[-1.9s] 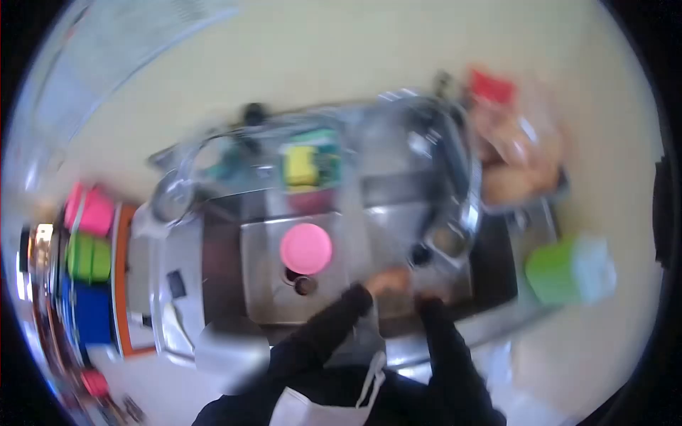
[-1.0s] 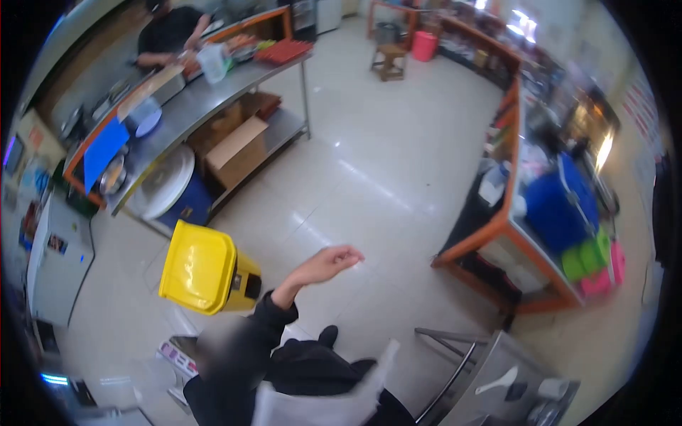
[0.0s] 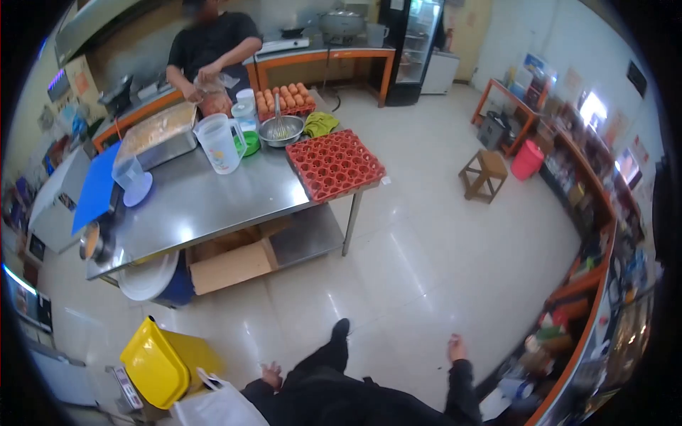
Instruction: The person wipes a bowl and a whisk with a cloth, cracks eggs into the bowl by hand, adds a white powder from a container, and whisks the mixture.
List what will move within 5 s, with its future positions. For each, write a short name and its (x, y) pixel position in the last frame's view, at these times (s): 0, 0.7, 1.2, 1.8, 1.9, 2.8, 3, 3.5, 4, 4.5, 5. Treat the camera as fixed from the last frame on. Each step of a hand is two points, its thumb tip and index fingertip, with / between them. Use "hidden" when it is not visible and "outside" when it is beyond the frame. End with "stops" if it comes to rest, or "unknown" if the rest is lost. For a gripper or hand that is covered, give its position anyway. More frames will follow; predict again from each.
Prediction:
empty red egg tray: (334, 164) (334, 164) (331, 162) (328, 173) (329, 171) (329, 171) (333, 148) (338, 136) (334, 150) (327, 184) (276, 197)
red tray filled with eggs: (285, 100) (285, 100) (285, 100) (286, 90) (287, 89) (316, 91) (316, 90) (310, 88) stops
steel mixing bowl: (280, 130) (280, 130) (280, 130) (280, 130) (280, 130) (280, 130) (280, 130) (280, 130) (280, 130) (280, 131) (310, 137)
left hand: (283, 377)/(278, 367) (370, 252)/(363, 241) (353, 176)/(347, 190) (351, 189)/(344, 201) (351, 188)/(344, 199) (351, 188)/(345, 207) (347, 165)/(342, 175) (339, 113)/(331, 116) (353, 148)/(357, 162) (361, 195)/(367, 206) (299, 215)/(305, 233)
right hand: (450, 339)/(452, 335) (426, 186)/(422, 196) (341, 102)/(337, 103) (314, 99)/(311, 95) (314, 99)/(311, 94) (345, 110)/(341, 105) (346, 109)/(342, 101) (339, 110)/(333, 101) (333, 98)/(327, 101) (302, 116)/(300, 113) (327, 116)/(324, 113)

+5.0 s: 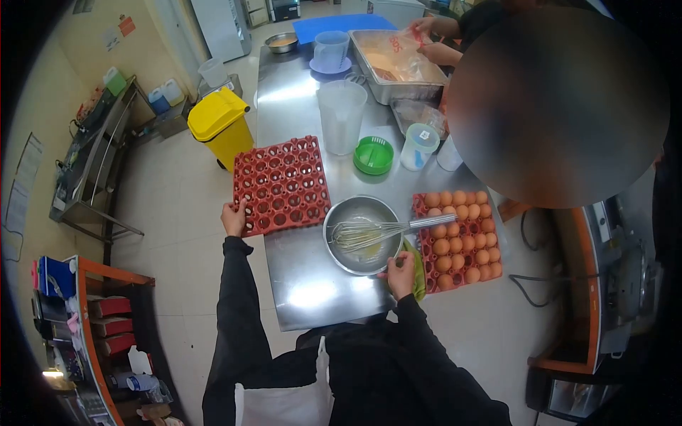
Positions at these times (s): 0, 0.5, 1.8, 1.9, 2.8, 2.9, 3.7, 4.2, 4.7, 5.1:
empty red egg tray: (281, 185) (301, 175) stops
red tray filled with eggs: (458, 240) (458, 240) (458, 240) (458, 240) (419, 245) stops
steel mixing bowl: (362, 234) (344, 269) (316, 274) (316, 274) (316, 274) (316, 274) (316, 274) (316, 274) (316, 280) (335, 258)
metal whisk: (390, 229) (390, 229) (406, 255) (404, 257) (371, 261) (368, 261) (357, 263) (353, 264) (371, 256) (371, 256)
green cloth: (413, 272) (413, 272) (413, 272) (413, 272) (413, 272) (413, 272) (385, 303) (372, 317) (383, 302) (389, 291)
left hand: (245, 199)/(236, 206) (268, 189)/(256, 192) (392, 254)/(399, 241) (393, 257)/(401, 243) (390, 262)/(398, 245) (389, 262)/(396, 244) (385, 264)/(394, 247) (385, 265)/(393, 248) (286, 297)/(276, 287) (308, 292)/(305, 276)
right hand: (388, 258)/(397, 254) (378, 281)/(386, 274) (478, 239)/(475, 231) (510, 222)/(506, 219) (466, 217)/(454, 221) (468, 219)/(459, 219) (369, 311)/(365, 303) (378, 294)/(379, 284) (391, 278)/(387, 261) (404, 266)/(407, 248)

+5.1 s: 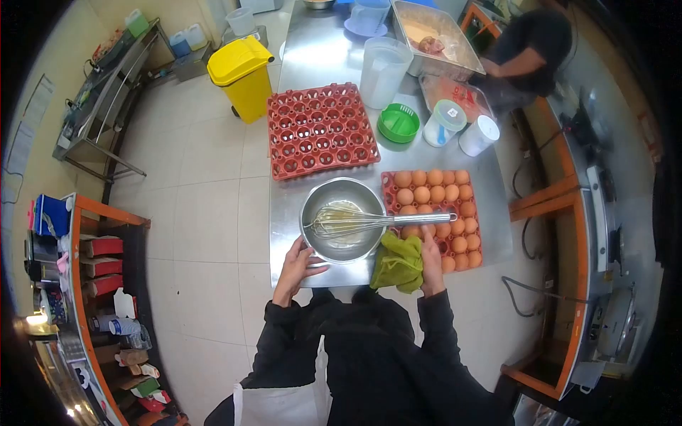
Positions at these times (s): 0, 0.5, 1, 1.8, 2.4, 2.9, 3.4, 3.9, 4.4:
green cloth: (399, 263) (379, 287) (269, 227) (323, 264) stops
clear container with pale green lid: (443, 122) (443, 122) (443, 122) (442, 124) (413, 143) stops
white lidded canister: (478, 135) (478, 135) (478, 135) (478, 135) (478, 135) (474, 137) (442, 145) stops
brown egg: (414, 271) (414, 271) (414, 271) (414, 271) (414, 271) (414, 271) (414, 271) (417, 265) (377, 239)
brown egg: (448, 263) (448, 263) (448, 263) (448, 263) (448, 263) (448, 263) (448, 263) (449, 258) (448, 237)
left hand: (311, 250)/(310, 233) (305, 243)/(311, 233) (221, 253)/(229, 246) (284, 202)/(274, 176) (381, 136)/(392, 124) (375, 147)/(379, 136) (374, 150)/(380, 131) (420, 278)/(430, 265) (387, 247)/(377, 226)
right hand: (416, 240)/(420, 223) (401, 248)/(372, 248) (265, 264)/(266, 253) (437, 127)/(446, 100) (415, 148)/(418, 119) (470, 137)/(481, 119) (441, 156)/(443, 129) (452, 267)/(451, 253) (445, 247)/(462, 229)

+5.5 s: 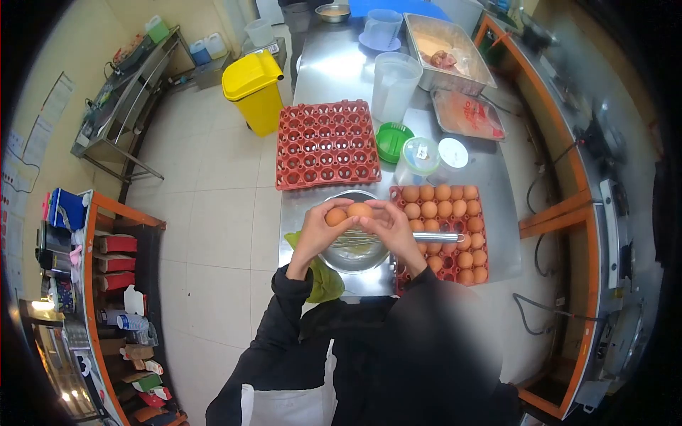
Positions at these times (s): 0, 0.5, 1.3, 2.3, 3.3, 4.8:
brown egg: (336, 217) (340, 209) (333, 230) (321, 224) (296, 227) (330, 231)
brown egg: (359, 212) (358, 204) (358, 226) (349, 216) (344, 170) (344, 170)
brown egg: (418, 265) (418, 265) (418, 265) (418, 265) (418, 265) (364, 221)
left hand: (357, 220)/(354, 205) (355, 213)/(348, 196) (338, 236)/(346, 213) (338, 224)/(338, 207) (294, 210)/(300, 202) (336, 235)/(336, 214)
right hand: (364, 216)/(365, 201) (357, 214)/(361, 195) (369, 238)/(361, 219) (356, 231)/(355, 206) (359, 181)/(351, 153) (368, 222)/(369, 212)

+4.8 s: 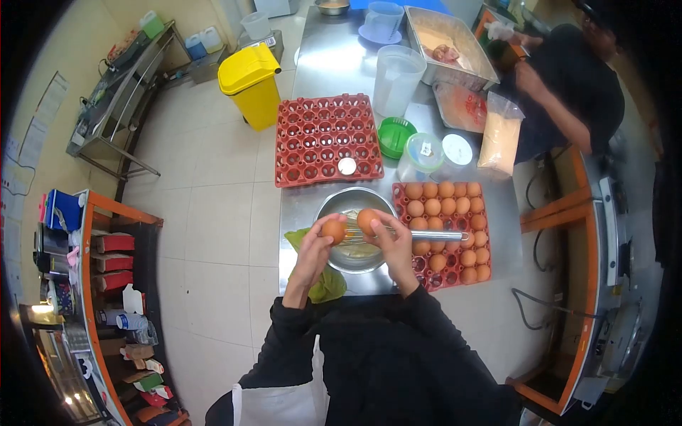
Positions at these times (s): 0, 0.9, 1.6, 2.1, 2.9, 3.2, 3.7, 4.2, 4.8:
brown egg: (332, 231) (340, 233) (339, 231) (336, 226) (340, 228) (337, 228) (333, 238) (325, 225) (302, 223)
brown egg: (368, 220) (358, 227) (359, 225) (356, 221) (358, 220) (359, 219) (359, 230) (369, 210) (345, 157)
left hand: (340, 235)/(339, 213) (357, 236)/(350, 218) (356, 236)/(353, 215) (354, 230)/(351, 213) (358, 232)/(355, 210) (356, 230)/(353, 209) (344, 242)/(350, 225) (341, 223)/(343, 208) (312, 214)/(315, 194)
right hand: (372, 221)/(373, 211) (359, 236)/(362, 214) (360, 235)/(359, 213) (358, 231)/(358, 209) (358, 230)/(356, 206) (362, 228)/(359, 206) (378, 235)/(363, 219) (369, 224)/(373, 201) (346, 171)/(344, 153)

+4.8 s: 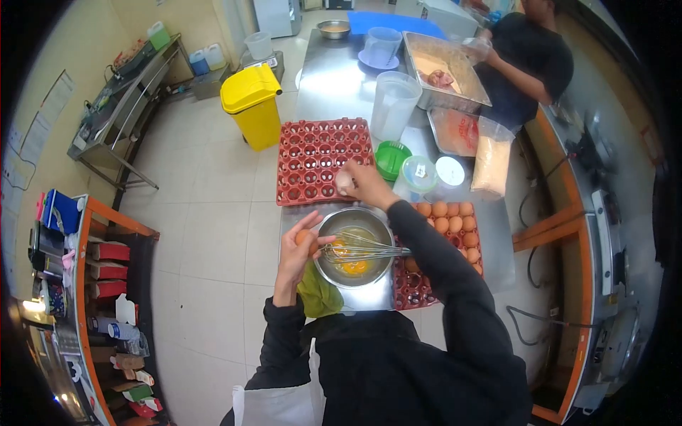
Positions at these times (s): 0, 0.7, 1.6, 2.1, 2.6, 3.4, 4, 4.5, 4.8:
brown egg: (304, 239) (323, 253) (334, 241) (339, 247) (340, 244) (328, 247) (318, 239) (320, 233) (300, 242)
brown egg: hidden (433, 274) (380, 231) (362, 242) (362, 240) (352, 245) (363, 231) (352, 215) (343, 186)
left hand: (314, 230)/(316, 211) (341, 257)/(325, 236) (334, 242)/(336, 228) (358, 252)/(354, 228) (358, 246)/(351, 233) (339, 250)/(342, 236) (337, 238)/(336, 225) (332, 227)/(337, 214) (311, 234)/(313, 221)
right hand: (345, 191)/(343, 174) (427, 281)/(438, 270) (376, 238)/(387, 231) (367, 242)/(368, 235) (363, 245)/(363, 230) (363, 253)/(355, 238) (366, 242)/(368, 222) (354, 227)/(355, 206) (346, 194)/(343, 175)

